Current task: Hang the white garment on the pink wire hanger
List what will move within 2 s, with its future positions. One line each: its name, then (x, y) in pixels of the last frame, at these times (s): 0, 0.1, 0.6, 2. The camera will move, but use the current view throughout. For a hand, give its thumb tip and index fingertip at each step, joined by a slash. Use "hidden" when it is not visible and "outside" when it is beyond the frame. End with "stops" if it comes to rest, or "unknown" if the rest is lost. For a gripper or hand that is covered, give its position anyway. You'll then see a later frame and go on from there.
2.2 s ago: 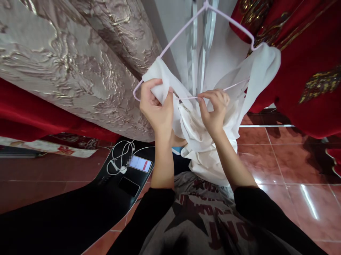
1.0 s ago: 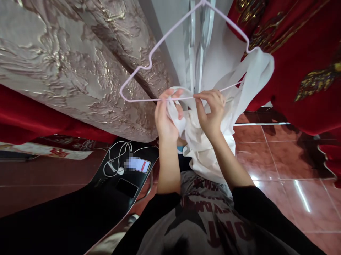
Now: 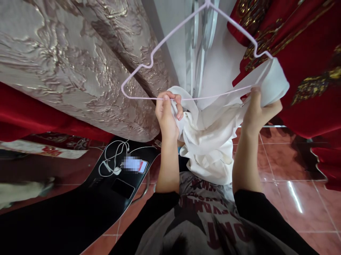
white garment: (210, 131) (212, 132) (213, 131) (202, 132)
pink wire hanger: (204, 57) (205, 56) (204, 57) (216, 56)
left hand: (166, 91)/(172, 100) (167, 92)/(174, 100) (167, 91)/(173, 101) (163, 64)/(167, 53)
right hand: (260, 87)/(253, 94) (263, 84)/(255, 93) (288, 66)/(285, 73) (212, 96)/(211, 90)

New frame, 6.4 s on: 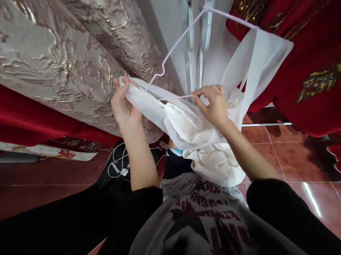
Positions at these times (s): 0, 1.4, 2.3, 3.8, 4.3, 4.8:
white garment: (205, 136) (210, 132) (213, 134) (200, 134) (209, 135) (212, 131)
pink wire hanger: (207, 52) (197, 58) (206, 58) (208, 54) (205, 52) (209, 51)
left hand: (127, 89)/(115, 83) (140, 93)/(154, 103) (148, 95)/(160, 104) (160, 70)/(161, 54) (156, 70)/(163, 55) (152, 71)/(161, 56)
right hand: (193, 96)/(193, 97) (250, 76)/(238, 86) (268, 80)/(258, 72) (208, 94)/(207, 93) (275, 84)/(282, 70) (308, 58)/(316, 55)

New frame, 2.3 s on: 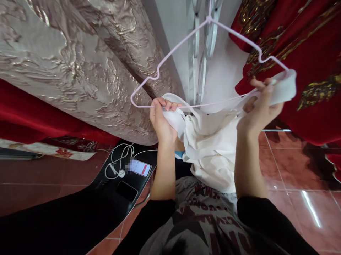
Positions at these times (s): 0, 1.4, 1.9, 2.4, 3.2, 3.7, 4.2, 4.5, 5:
white garment: (214, 138) (202, 138) (210, 139) (213, 135) (211, 136) (208, 133) (206, 138) (205, 141) (209, 145)
pink wire hanger: (210, 65) (212, 62) (209, 59) (214, 59) (213, 59) (210, 57) (211, 62) (211, 61) (203, 65)
left hand: (152, 97)/(163, 107) (165, 75)/(168, 59) (161, 74)/(169, 60) (157, 75)/(168, 61) (164, 75)/(169, 67) (172, 88)/(162, 66) unknown
right hand: (270, 89)/(260, 80) (211, 99)/(209, 98) (276, 92)/(283, 79) (308, 69)/(315, 67) (274, 52)/(304, 55) (233, 76)/(243, 49) (199, 102)/(194, 98) (202, 106)/(192, 101) (200, 113)/(196, 101)

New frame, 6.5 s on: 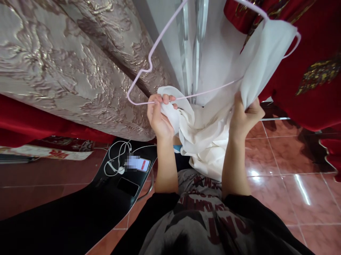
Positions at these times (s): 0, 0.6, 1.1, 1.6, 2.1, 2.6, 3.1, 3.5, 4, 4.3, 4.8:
white garment: (212, 127) (210, 126) (215, 125) (203, 129) (202, 128) (201, 128) (214, 128) (210, 124) (207, 124) (208, 128) (205, 132)
pink wire hanger: (202, 47) (202, 45) (205, 44) (211, 41) (217, 43) (219, 38) (208, 38) (206, 37) (205, 37) (206, 37) (205, 40)
left hand: (159, 96)/(162, 104) (158, 95)/(162, 104) (158, 95)/(161, 104) (164, 96)/(166, 103) (146, 104)/(139, 97) (167, 72)/(169, 56) (150, 65)/(156, 70) (144, 64)/(154, 66) (149, 62)/(157, 56) (156, 74)/(158, 60) (139, 67)/(126, 44)
right hand: (243, 93)/(242, 110) (241, 80)/(241, 92) outside/(338, 18) (213, 78)/(201, 83) (209, 85)/(210, 88) (211, 86)/(208, 88) (291, 46)/(291, 37) (243, 47)/(233, 33) (297, 8)/(292, 6) (191, 92)/(186, 82) (190, 92)/(183, 91)

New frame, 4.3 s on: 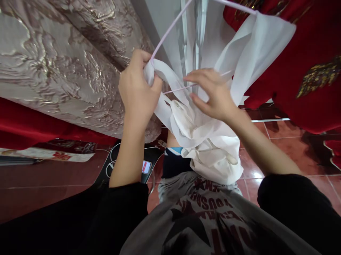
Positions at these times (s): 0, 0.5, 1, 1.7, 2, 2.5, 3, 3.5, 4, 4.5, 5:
white garment: (208, 131) (205, 135) (205, 139) (208, 129) (209, 129) stops
pink wire hanger: (205, 43) (204, 46) (200, 49) (192, 51) (193, 50) (190, 52) (190, 53) (189, 54) (190, 52) (191, 53) (196, 52)
left hand: (157, 79)/(158, 65) (139, 72)/(127, 51) (154, 102)/(151, 104) (169, 97)/(167, 101) (168, 98)/(165, 102) (167, 97)/(163, 102) (167, 97)/(164, 102) (166, 95)/(163, 102) (168, 95)/(166, 101) (165, 94)/(162, 102) (168, 97)/(165, 102)
right hand: (191, 96)/(185, 86) (190, 95)/(183, 94) (189, 101)/(181, 96) unknown

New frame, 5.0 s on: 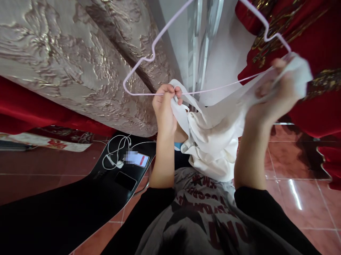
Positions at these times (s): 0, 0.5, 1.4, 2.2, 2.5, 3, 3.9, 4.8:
white garment: (214, 127) (205, 129) (198, 128) (197, 126) (198, 124) (198, 126) (215, 125) (210, 120)
pink wire hanger: (208, 45) (210, 44) (222, 42) (223, 43) (216, 45) (220, 43) (214, 40) (211, 40)
left hand: (174, 90)/(171, 94) (180, 92)/(176, 96) (161, 70)/(152, 44) (149, 48)/(163, 24) (166, 54)/(158, 22) (157, 79)/(154, 53) (147, 64)/(148, 63) (143, 62)/(144, 58)

